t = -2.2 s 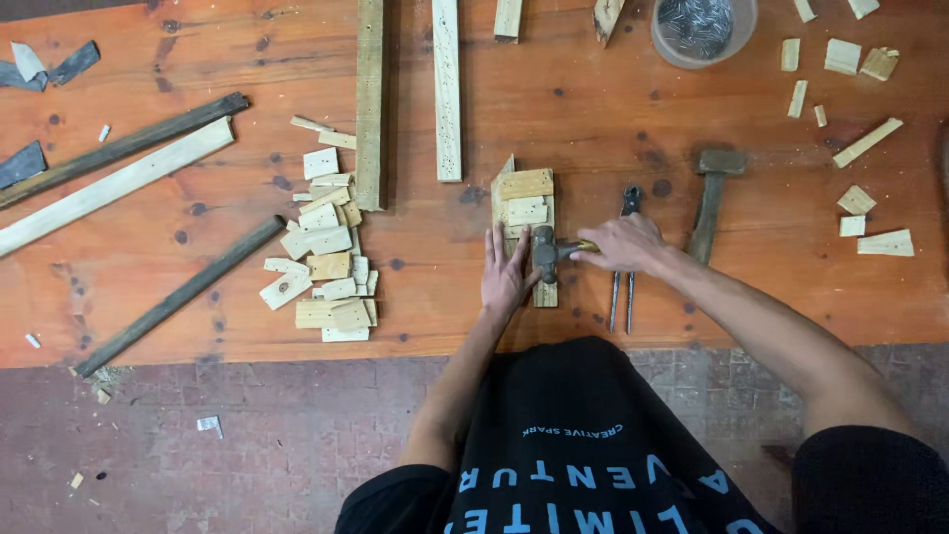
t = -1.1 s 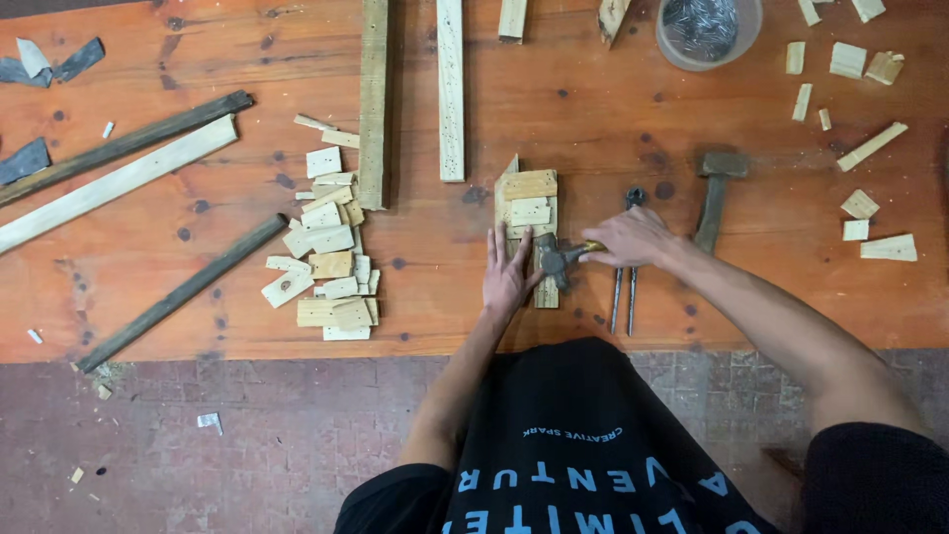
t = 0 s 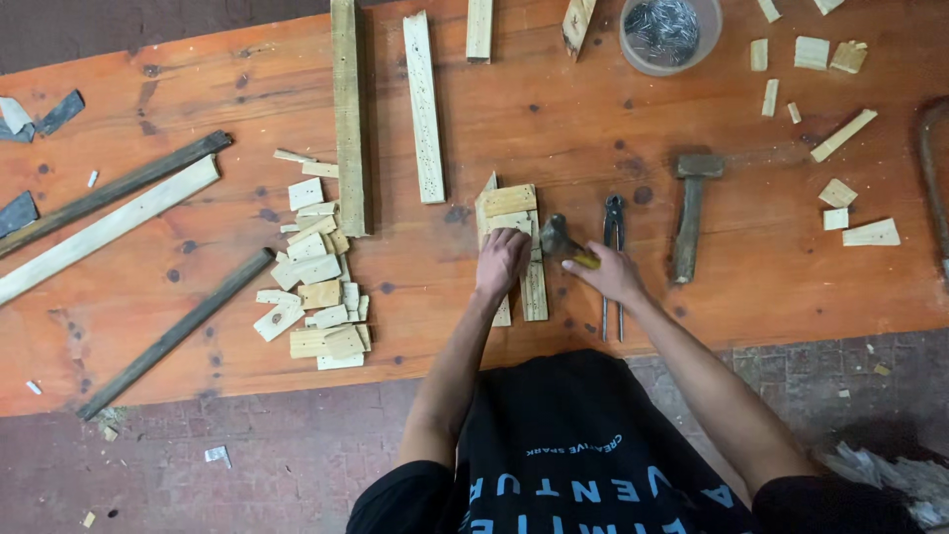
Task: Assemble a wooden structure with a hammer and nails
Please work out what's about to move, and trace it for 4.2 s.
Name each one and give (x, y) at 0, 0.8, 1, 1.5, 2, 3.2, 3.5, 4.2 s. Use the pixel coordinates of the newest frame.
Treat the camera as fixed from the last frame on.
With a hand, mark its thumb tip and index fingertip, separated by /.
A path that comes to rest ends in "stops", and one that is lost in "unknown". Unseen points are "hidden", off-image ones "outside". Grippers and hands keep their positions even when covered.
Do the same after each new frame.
yellow-handled hammer: (574, 251) (561, 257) (562, 260) (561, 266) (552, 272) (544, 268) (554, 254) (568, 276)
left hand: (530, 245)/(530, 241) (528, 242)/(526, 242) (526, 242)/(525, 243) (520, 243)/(520, 244) (527, 265)/(513, 232) (524, 269)/(513, 233) stops
right hand: (562, 269)/(579, 259) (545, 264)/(559, 277) (553, 261)/(563, 278) (552, 269)/(563, 287) (540, 277)/(553, 291) (530, 278)/(544, 290) (537, 259)/(549, 279) (564, 281)/(581, 302)

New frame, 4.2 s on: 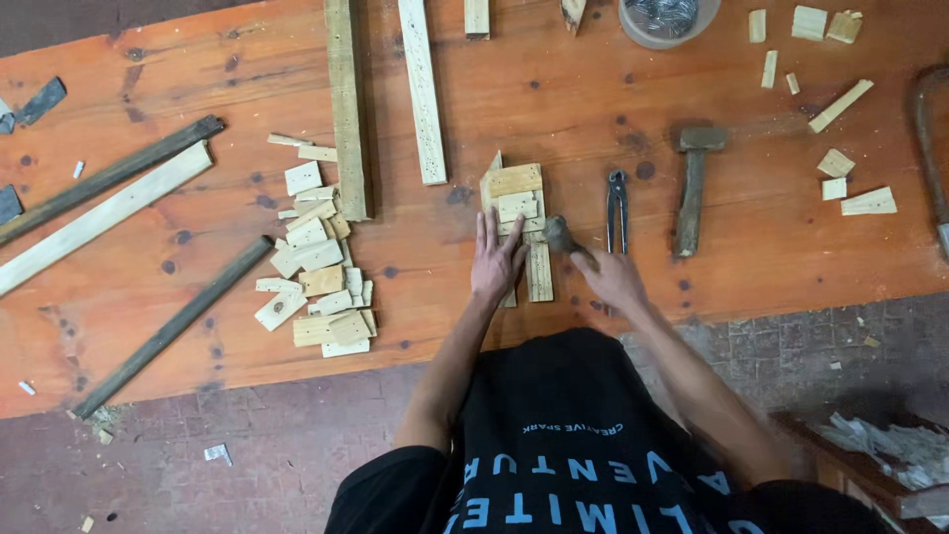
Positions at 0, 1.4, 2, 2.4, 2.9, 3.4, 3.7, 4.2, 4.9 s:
yellow-handled hammer: (575, 251) (580, 240) (570, 231) (564, 247) (557, 230) (558, 238) (554, 247) (549, 255) (553, 231)
left hand: (530, 246)/(523, 215) (528, 245)/(517, 212) (526, 244)/(518, 211) (523, 245)/(517, 212) (514, 244)/(515, 211) (512, 244)/(514, 210) (513, 245)/(516, 210) (518, 240)/(508, 209) (535, 271)/(480, 235)
right hand: (572, 255)/(588, 277) (593, 252)/(596, 225) (576, 240)/(581, 221) (569, 260)/(578, 242) (565, 242)/(581, 229) (568, 251)/(579, 236) (556, 258)/(575, 246) (549, 267)/(560, 260) (555, 232)/(558, 263)

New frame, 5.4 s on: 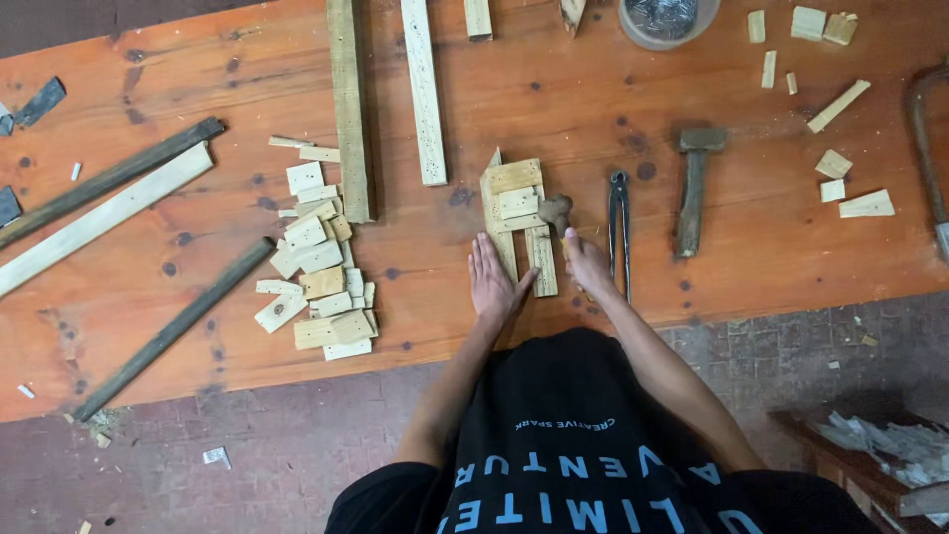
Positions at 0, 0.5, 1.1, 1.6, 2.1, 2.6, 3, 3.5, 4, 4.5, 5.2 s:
yellow-handled hammer: (564, 233) (578, 223) (585, 214) (580, 220) (577, 225) stops
small pale rectangular wood slat: (305, 233) (305, 233) (305, 233) (305, 233) (305, 233) (305, 233) (298, 236) (281, 221) (382, 234) (512, 251) (519, 243)
left hand: (543, 273)/(484, 236) (542, 271)/(484, 235) (542, 271)/(484, 236) (531, 268)/(484, 236) (508, 246)/(480, 226) (350, 251)/(346, 236) (267, 260)/(267, 246) (257, 247)/(256, 229) (350, 252)/(345, 235) (490, 268)/(487, 254) (504, 260)/(500, 247)
right hand: (571, 228)/(567, 260) (580, 224)/(575, 249) (575, 228)/(590, 229) (571, 238)/(588, 231) (571, 245)/(587, 230) (405, 249)/(410, 246) (298, 246)/(303, 233) (281, 227)/(283, 212) (401, 237)/(406, 225) (530, 263)/(535, 246) (537, 257)/(540, 237)

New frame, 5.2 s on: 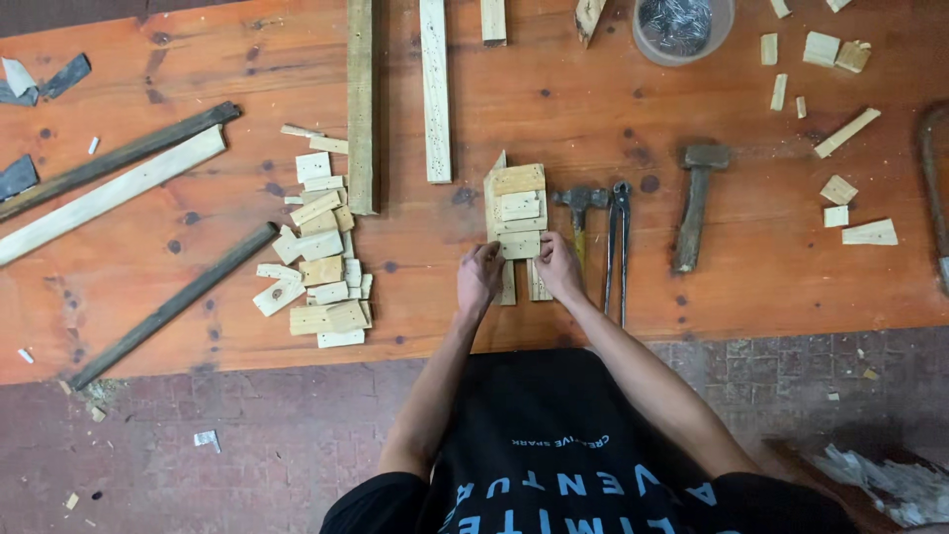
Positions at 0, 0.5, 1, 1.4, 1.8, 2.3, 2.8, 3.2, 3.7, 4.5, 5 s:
small steel nail: hidden hidden hidden hidden hidden hidden hidden hidden (627, 80) (499, 239) (501, 245)
left hand: (502, 260)/(499, 247) (498, 255)/(492, 241) (505, 261)/(496, 242) (549, 220)/(531, 219) (623, 121)/(614, 129) (656, 48)/(644, 59) (656, 53)/(647, 61) (652, 67)/(642, 77) (631, 84)/(626, 73) (497, 241)/(495, 238) (500, 249)/(497, 245)
right hand: (535, 260)/(540, 239) (541, 253)/(543, 239) (530, 255)/(541, 220) (569, 212)/(580, 202) (657, 119)/(670, 111) (679, 34)/(679, 17) (657, 24)/(658, 14) (665, 20)/(667, 17) (633, 85)/(633, 72) (534, 242)/(534, 232) (557, 250)/(585, 242)

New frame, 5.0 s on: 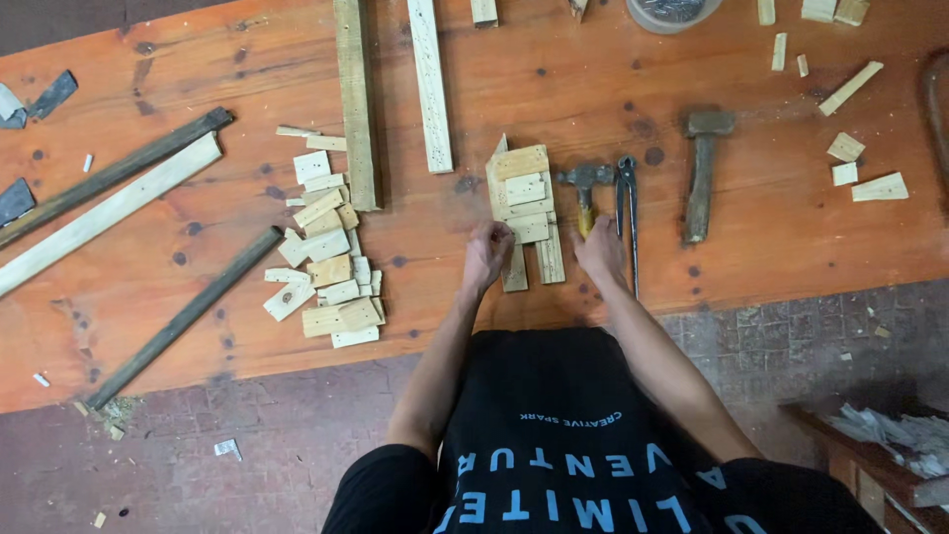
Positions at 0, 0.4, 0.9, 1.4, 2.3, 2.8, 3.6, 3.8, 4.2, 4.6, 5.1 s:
yellow-handled hammer: (586, 205) (596, 206) (559, 255) (545, 259) (541, 257) (542, 256) (542, 255) (536, 257) (537, 260) (545, 247) (556, 256)
left hand: (511, 237)/(508, 233) (514, 235)/(512, 232) (513, 236)/(510, 232) (513, 237)/(509, 230) (508, 236)/(508, 226) (509, 235)/(509, 225) (511, 235)/(507, 232) (508, 236)/(505, 228) (504, 237)/(496, 225) (516, 275)/(488, 276) (516, 304)/(490, 319)
right hand: (568, 233)/(596, 223) (596, 209)/(596, 228) (569, 244)/(562, 278) (555, 256)/(552, 283) (549, 258)/(545, 277) (548, 255)/(545, 279) (550, 256)/(545, 276) (545, 258)/(542, 278) (548, 262)/(541, 282) (550, 259)/(549, 286) (548, 275)/(546, 296)

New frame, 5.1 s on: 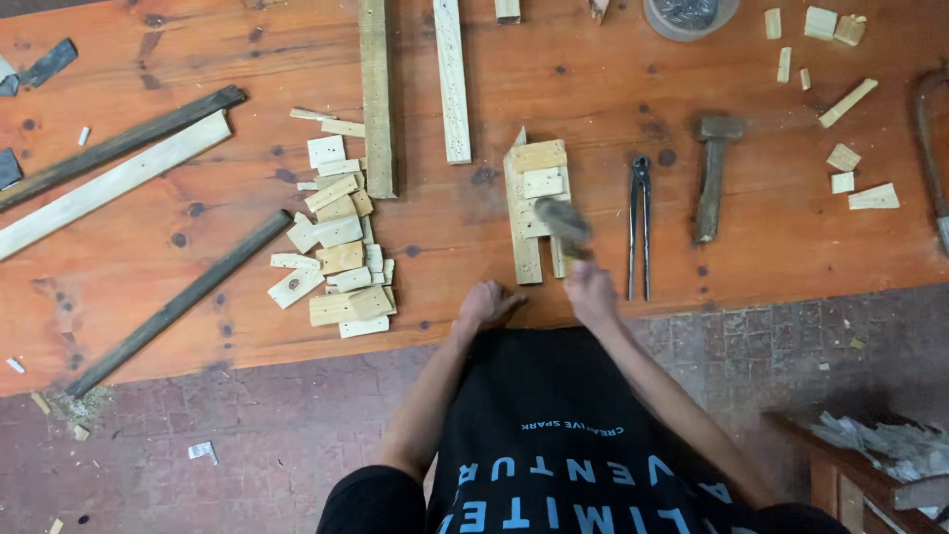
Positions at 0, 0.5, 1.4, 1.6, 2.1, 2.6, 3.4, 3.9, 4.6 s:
yellow-handled hammer: (572, 249) (578, 225) (597, 233) (605, 227) (598, 229) (594, 232) (590, 246) stops
left hand: (533, 295)/(504, 311) (520, 291)/(503, 308) (531, 285)/(516, 294) (531, 286)/(517, 292) (518, 278)/(506, 271) (579, 221)/(571, 222) (662, 97)/(655, 98) (674, 39)/(660, 48) (657, 69)/(648, 75)
right hand: (570, 264)/(566, 287) (586, 235)/(568, 266) (587, 240)/(597, 251) (599, 239)/(612, 243) (596, 242)/(610, 236) (606, 226)/(616, 221) (709, 20)/(708, 23) outside outside

